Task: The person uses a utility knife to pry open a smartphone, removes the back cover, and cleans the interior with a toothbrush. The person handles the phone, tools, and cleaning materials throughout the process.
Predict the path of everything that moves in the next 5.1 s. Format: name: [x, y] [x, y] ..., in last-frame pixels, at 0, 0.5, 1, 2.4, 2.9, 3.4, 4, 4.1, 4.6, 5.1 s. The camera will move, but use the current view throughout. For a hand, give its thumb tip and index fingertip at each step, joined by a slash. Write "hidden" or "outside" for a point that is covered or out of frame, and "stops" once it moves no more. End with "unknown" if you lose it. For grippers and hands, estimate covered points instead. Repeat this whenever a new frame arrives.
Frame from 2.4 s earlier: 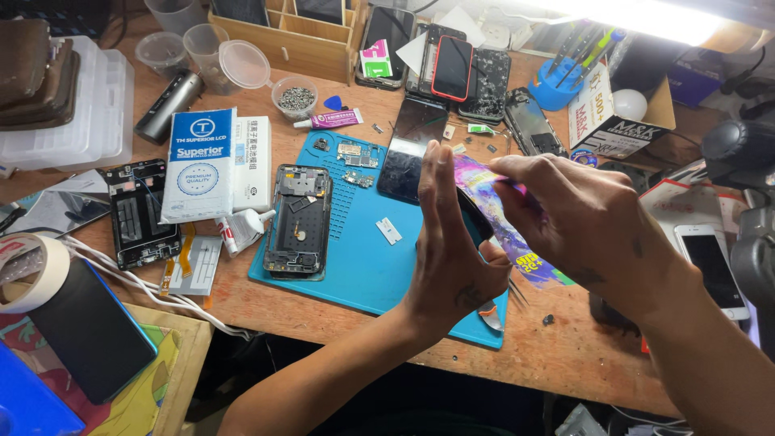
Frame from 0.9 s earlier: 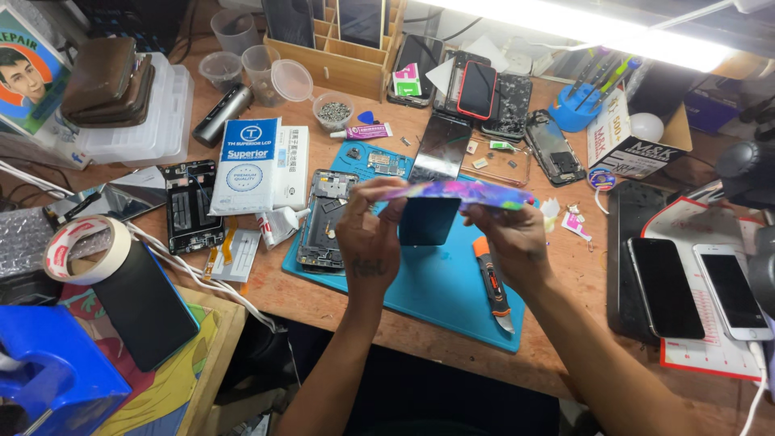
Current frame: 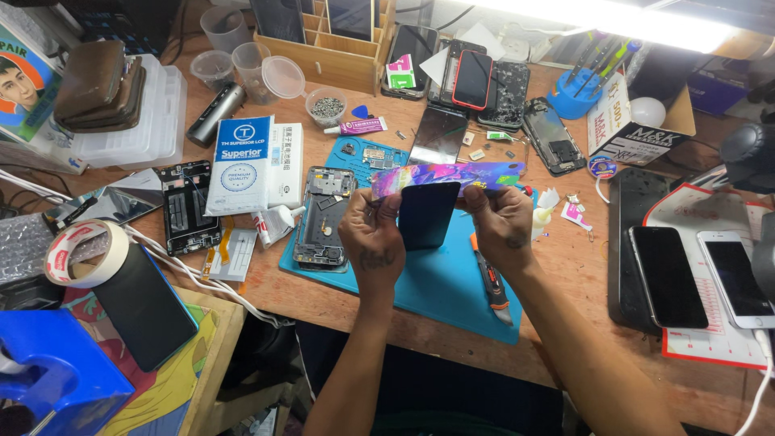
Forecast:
smartphone body with silver frame: [427, 212] [426, 212] [425, 214] [425, 216] [426, 216] [424, 216] [425, 213] [426, 215] [423, 215] [400, 220]
black phone screen with copper backing: [426, 218] [425, 217] [424, 217] [424, 224] [425, 223] [423, 223] [424, 220] [425, 222] [422, 220] [402, 228]
colorful thin plastic sheet: [446, 177] [440, 177] [441, 179] [460, 213] [461, 219] [458, 222] [457, 228] [456, 228] [455, 228] [453, 253]
left hand: [397, 190]/[395, 205] [394, 193]/[391, 210] [394, 195]/[389, 211] [392, 226]/[391, 240] [392, 230]/[384, 254] [389, 236]/[384, 255] [388, 241]/[387, 254] [386, 243]/[387, 253] [386, 243]/[388, 251] [444, 244]/[361, 212]
right hand: [468, 189]/[457, 189] [461, 193]/[455, 188] [463, 198]/[455, 194] [454, 230]/[449, 222] [451, 235]/[446, 227] [450, 238]/[445, 235] [451, 241]/[445, 238] [449, 241]/[445, 240] [448, 243]/[443, 241] [435, 257]/[439, 250]

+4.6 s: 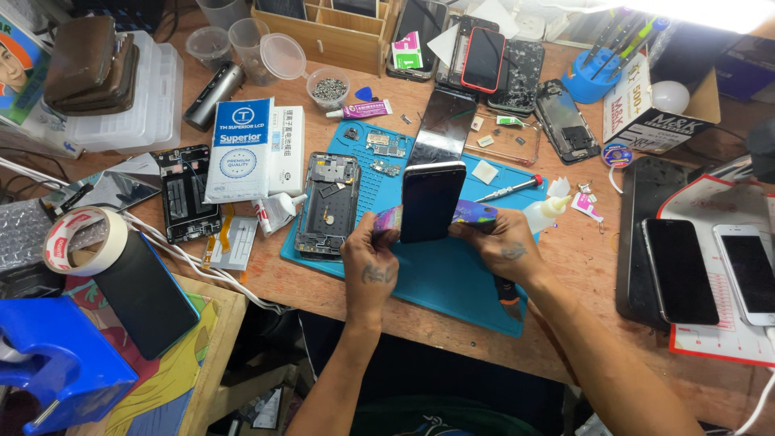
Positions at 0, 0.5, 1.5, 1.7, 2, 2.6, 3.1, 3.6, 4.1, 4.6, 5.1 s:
smartphone body with silver frame: [431, 199] [406, 205] [427, 236] [427, 233] [422, 235] [412, 234] [412, 234] [423, 230] [435, 226] stops
black phone screen with copper backing: [430, 205] [407, 213] [423, 240] [421, 237] [413, 238] [398, 238] [397, 240] [411, 237] [425, 233] stops
colorful thin plastic sheet: [464, 213] [461, 239] [432, 282] [424, 293] [429, 289] [422, 289] [424, 288] [430, 290] hidden hidden hidden
left hand: [392, 227]/[394, 235] [451, 230]/[365, 196] [451, 273]/[412, 202] [445, 271]/[405, 202] [443, 276]/[399, 204] [424, 276]/[388, 203] [421, 276]/[387, 204] [433, 268]/[398, 201] [441, 269]/[394, 190] [443, 272]/[401, 195] [440, 272]/[401, 195]
right hand: [456, 228]/[451, 226] [441, 242]/[446, 236] [438, 285]/[409, 200] [437, 282]/[406, 202] [430, 279]/[403, 206] [425, 275]/[402, 206] [426, 275]/[401, 206] [429, 273]/[406, 208] [439, 273]/[409, 209] stops

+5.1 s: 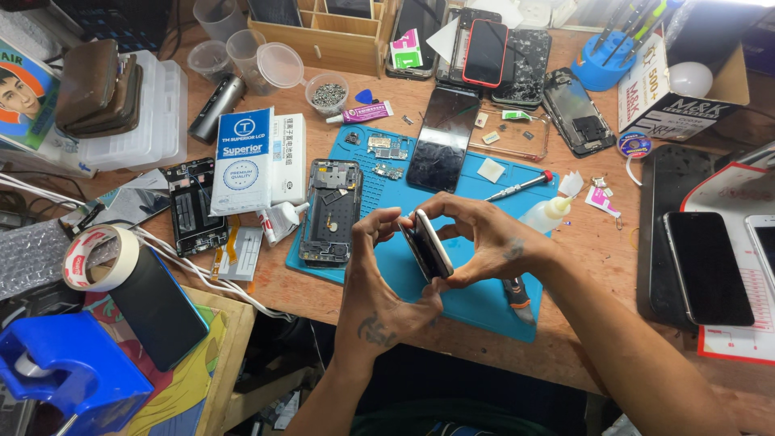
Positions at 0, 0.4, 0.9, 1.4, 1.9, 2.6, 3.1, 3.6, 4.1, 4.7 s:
smartphone body with silver frame: [434, 242] [442, 227] [425, 186] [401, 183] [400, 197] [396, 203] [398, 203] [395, 203] [410, 201] [426, 253]
black phone screen with copper backing: [424, 249] [432, 236] [419, 205] [397, 198] [414, 219] [404, 216] [407, 216] [404, 216] [408, 215] [418, 261]
colorful thin plastic sheet: hidden hidden [468, 247] [462, 241] [446, 225] [437, 222] [459, 215] [463, 220] [435, 279] [476, 287]
left hand: [439, 287]/[395, 211] [447, 270]/[407, 198] [445, 215]/[396, 161] [420, 198]/[371, 159] [399, 190]/[360, 167] [382, 184]/[363, 175] [385, 185]/[362, 179] [387, 182]/[357, 179] [435, 227]/[379, 166] [446, 290]/[398, 223]
right hand: [438, 289]/[411, 224] [455, 279]/[413, 213] [455, 262]/[467, 231] [460, 258]/[477, 258] [466, 248]/[481, 251] [468, 252]/[487, 257] [470, 240]/[476, 232] [467, 244]/[472, 235] [469, 292]/[466, 225] [466, 289]/[474, 283]

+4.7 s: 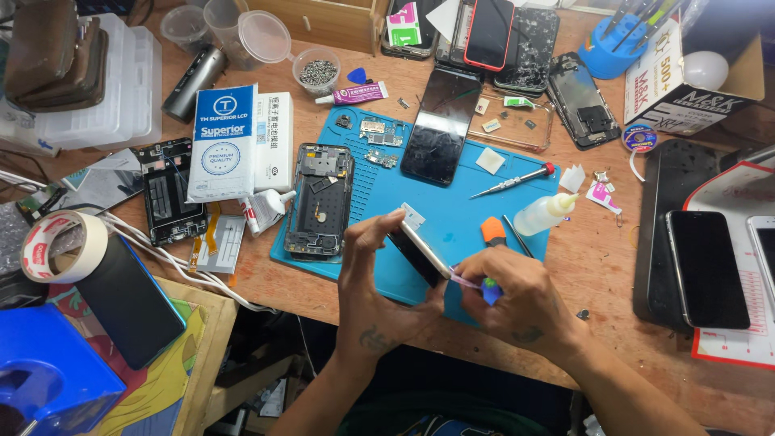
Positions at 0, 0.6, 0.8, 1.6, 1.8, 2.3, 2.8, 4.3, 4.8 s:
smartphone body with silver frame: [424, 248] [449, 270] [454, 266] [437, 229] [425, 236] [436, 218] [441, 218] stops
black phone screen with copper backing: [415, 257] [440, 279] [446, 274] [435, 239] [425, 242] [435, 227] [440, 225] [438, 234] [438, 231]
colorful thin plastic sheet: [472, 283] [518, 231] [513, 244] [440, 205] [441, 219] [466, 231] stops
left hand: [443, 287]/[396, 216] [464, 310]/[436, 241] [471, 296]/[428, 229] [467, 260]/[419, 195] [405, 217]/[397, 217] [388, 234]/[384, 233] [389, 242]/[393, 231] [382, 249]/[386, 253] [381, 248]/[387, 250]
right hand: [462, 286]/[470, 279] [531, 235]/[558, 225] [518, 232]/[537, 219] [472, 249]/[450, 192] [462, 237]/[450, 189] [467, 241]/[470, 228] [462, 252]/[465, 243] [461, 247]/[453, 228] [459, 250]/[453, 231]

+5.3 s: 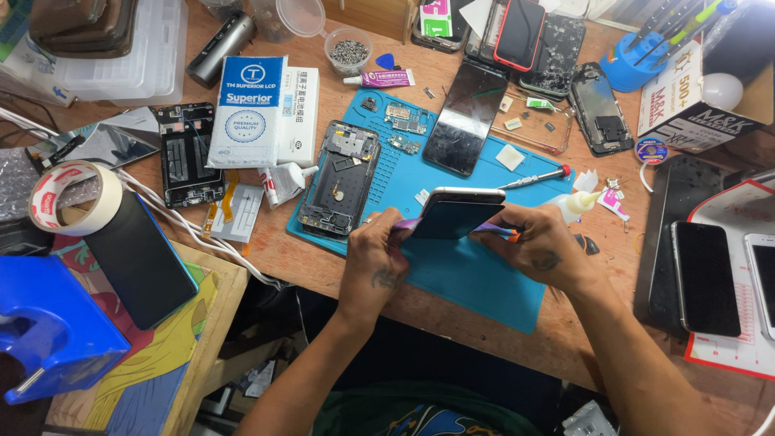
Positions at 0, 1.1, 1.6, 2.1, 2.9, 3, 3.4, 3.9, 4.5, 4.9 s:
smartphone body with silver frame: [460, 208] [431, 182] [434, 187] [437, 188] [437, 188] [442, 186] [435, 189] [404, 222] [396, 241] [394, 246]
black phone screen with copper backing: [455, 218] [445, 297] [445, 297] [445, 297] [445, 297] [445, 297] [458, 293] [497, 264] [490, 254] [484, 252]
colorful thin plastic sheet: [484, 228] [452, 224] [490, 215] [687, 313] [627, 250] stops
left hand: [394, 237]/[401, 235] [402, 231]/[401, 234] [412, 235]/[406, 214] [410, 220]/[402, 209] [408, 172]/[396, 151] [425, 155]/[405, 123] [433, 153]/[419, 126] [363, 193]/[367, 164] [376, 273]/[344, 208] [389, 281]/[342, 211]
right hand: [479, 239]/[479, 232] [471, 238]/[478, 232] [500, 224]/[503, 212] [692, 337]/[721, 311] [467, 377]/[498, 317] [432, 383]/[463, 311] [459, 359]/[464, 322] [553, 311]/[529, 282] [492, 313]/[499, 284] [417, 284]/[427, 257]

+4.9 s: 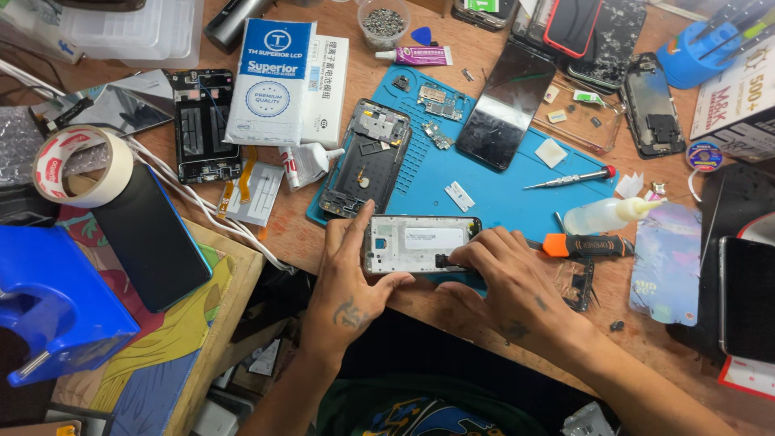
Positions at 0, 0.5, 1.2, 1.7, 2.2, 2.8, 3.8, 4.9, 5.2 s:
smartphone body with silver frame: [420, 243] [422, 251] [430, 274] [434, 279] [432, 275] [427, 262] [424, 261] [414, 247] [414, 249]
left hand: [414, 282]/[368, 203] [411, 293]/[373, 218] [431, 317]/[389, 272] [431, 321]/[394, 292] [434, 320]/[394, 275] [432, 302]/[390, 240] [431, 302]/[390, 236] [406, 289]/[374, 216] [405, 293]/[369, 225]
right hand: [444, 288]/[458, 261] [472, 297]/[468, 288] [448, 291]/[458, 277] [453, 290]/[458, 288] [446, 295]/[455, 297] [522, 207]/[535, 201] [458, 273]/[469, 258] [523, 322]/[544, 278] [545, 322]/[577, 269]

